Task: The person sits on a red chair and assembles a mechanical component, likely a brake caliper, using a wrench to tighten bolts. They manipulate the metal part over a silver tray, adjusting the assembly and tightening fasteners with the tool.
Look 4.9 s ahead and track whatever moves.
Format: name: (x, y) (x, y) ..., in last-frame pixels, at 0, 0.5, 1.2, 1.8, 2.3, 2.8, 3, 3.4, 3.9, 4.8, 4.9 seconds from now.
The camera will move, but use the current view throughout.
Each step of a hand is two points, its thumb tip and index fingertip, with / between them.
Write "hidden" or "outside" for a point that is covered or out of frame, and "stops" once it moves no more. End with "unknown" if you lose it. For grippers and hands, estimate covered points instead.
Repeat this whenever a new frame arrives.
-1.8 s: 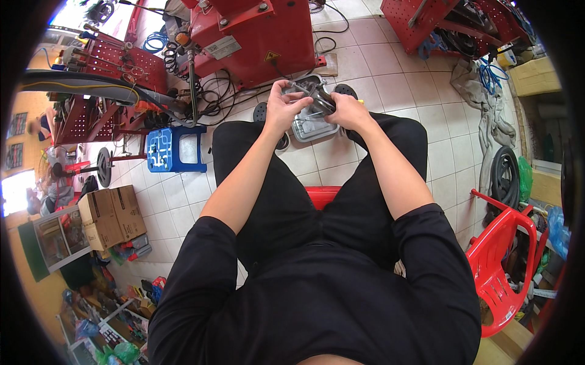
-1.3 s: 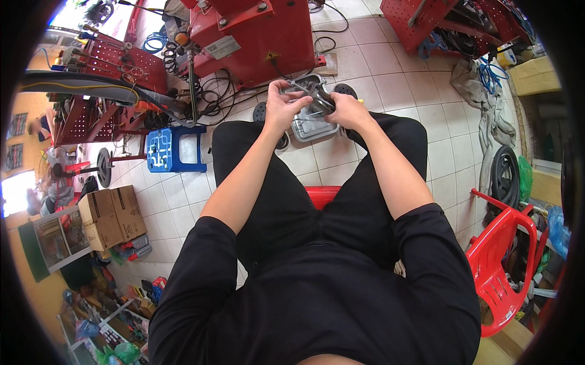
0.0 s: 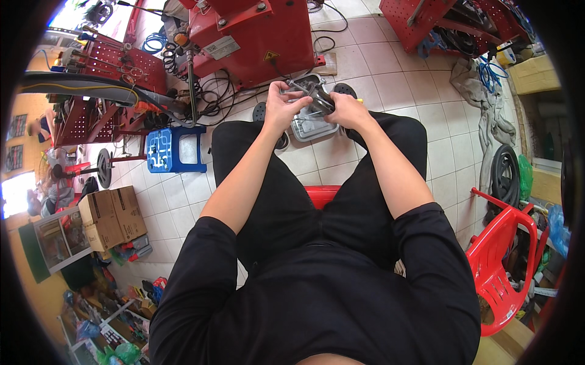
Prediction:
left hand: (310, 99)/(289, 82) (310, 99)/(289, 79) (299, 93)/(296, 86) (299, 94)/(295, 88) (293, 89)/(294, 83) (295, 89)/(293, 83) (294, 90)/(291, 82) (298, 92)/(293, 81) (295, 91)/(292, 84) (285, 88)/(287, 79) (284, 89)/(286, 78)
right hand: (329, 119)/(331, 104) (330, 118)/(332, 104) (343, 109)/(342, 93) stops

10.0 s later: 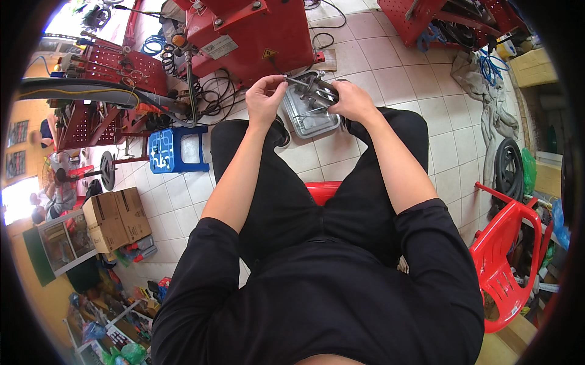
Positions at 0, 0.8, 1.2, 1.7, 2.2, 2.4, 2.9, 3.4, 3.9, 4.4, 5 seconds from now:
left hand: (286, 82)/(284, 80) (287, 83)/(283, 83) (285, 83)/(282, 84) (282, 83)/(281, 80) (266, 80)/(273, 84) (275, 85)/(283, 86) (295, 86)/(291, 87) stops
right hand: (333, 108)/(333, 91) (334, 108)/(333, 92) (334, 109)/(333, 92) (333, 108)/(333, 90) (331, 107)/(332, 91) (322, 106)/(323, 93) (316, 110)/(317, 101) (316, 108)/(316, 98) stops

